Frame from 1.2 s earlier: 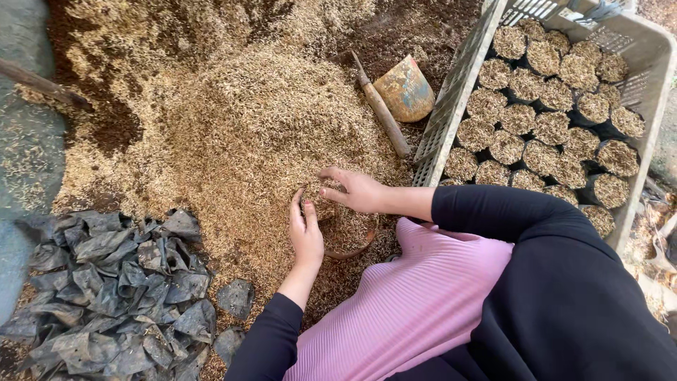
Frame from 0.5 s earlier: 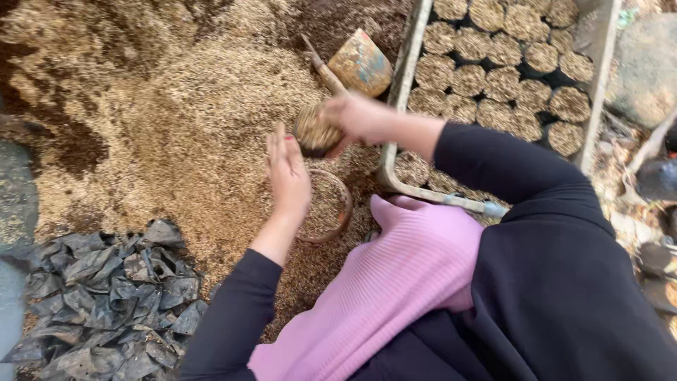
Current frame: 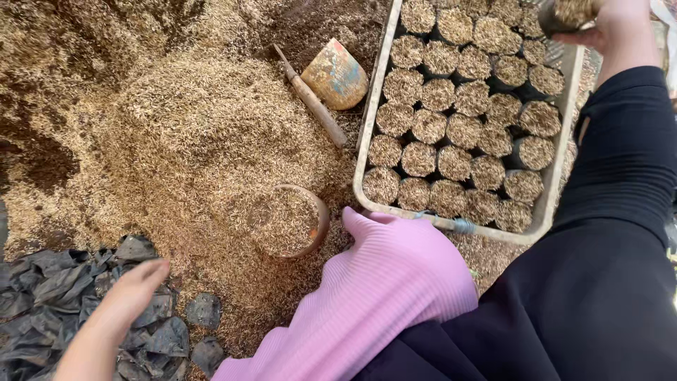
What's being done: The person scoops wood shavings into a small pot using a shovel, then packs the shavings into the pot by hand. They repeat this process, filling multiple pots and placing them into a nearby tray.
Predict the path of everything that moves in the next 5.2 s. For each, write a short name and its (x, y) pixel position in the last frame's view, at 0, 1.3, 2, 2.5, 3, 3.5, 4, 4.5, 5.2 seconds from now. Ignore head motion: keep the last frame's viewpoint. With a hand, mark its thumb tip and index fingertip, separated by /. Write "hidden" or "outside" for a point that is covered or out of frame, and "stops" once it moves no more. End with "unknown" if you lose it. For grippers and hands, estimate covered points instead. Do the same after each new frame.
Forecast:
black plastic planting bag: hidden hidden (194, 262) (164, 194) (176, 183) (203, 191) (171, 180) (191, 189) (257, 183)
left hand: (167, 268)/(166, 261) (119, 286)/(109, 292) (187, 257)/(189, 260) (163, 197)/(172, 200) (152, 178)/(117, 179) (165, 191)/(164, 187) (159, 202)/(151, 180) (176, 204)/(181, 190) (252, 194)/(244, 184)

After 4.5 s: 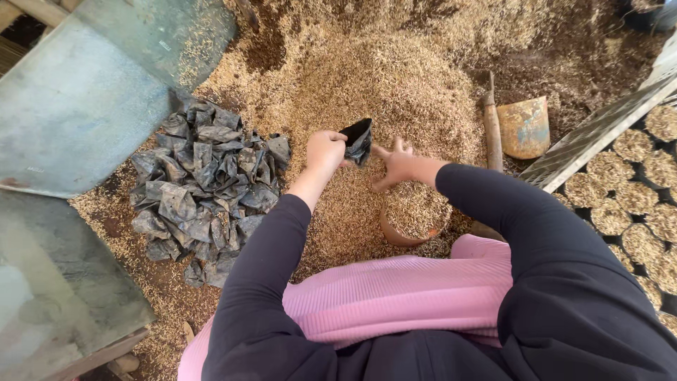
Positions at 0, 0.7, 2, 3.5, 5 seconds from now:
black plastic planting bag: (357, 141) (406, 171) (415, 194) (412, 192) (405, 190)
left hand: (339, 144)/(348, 136) (396, 176)/(394, 164) (393, 188)/(404, 180) (392, 189)/(399, 176) (385, 188)/(388, 174)
right hand: (376, 185)/(373, 145) (399, 138)/(411, 118) (403, 152)/(402, 119) (404, 168)/(408, 148) (416, 171)/(403, 157)

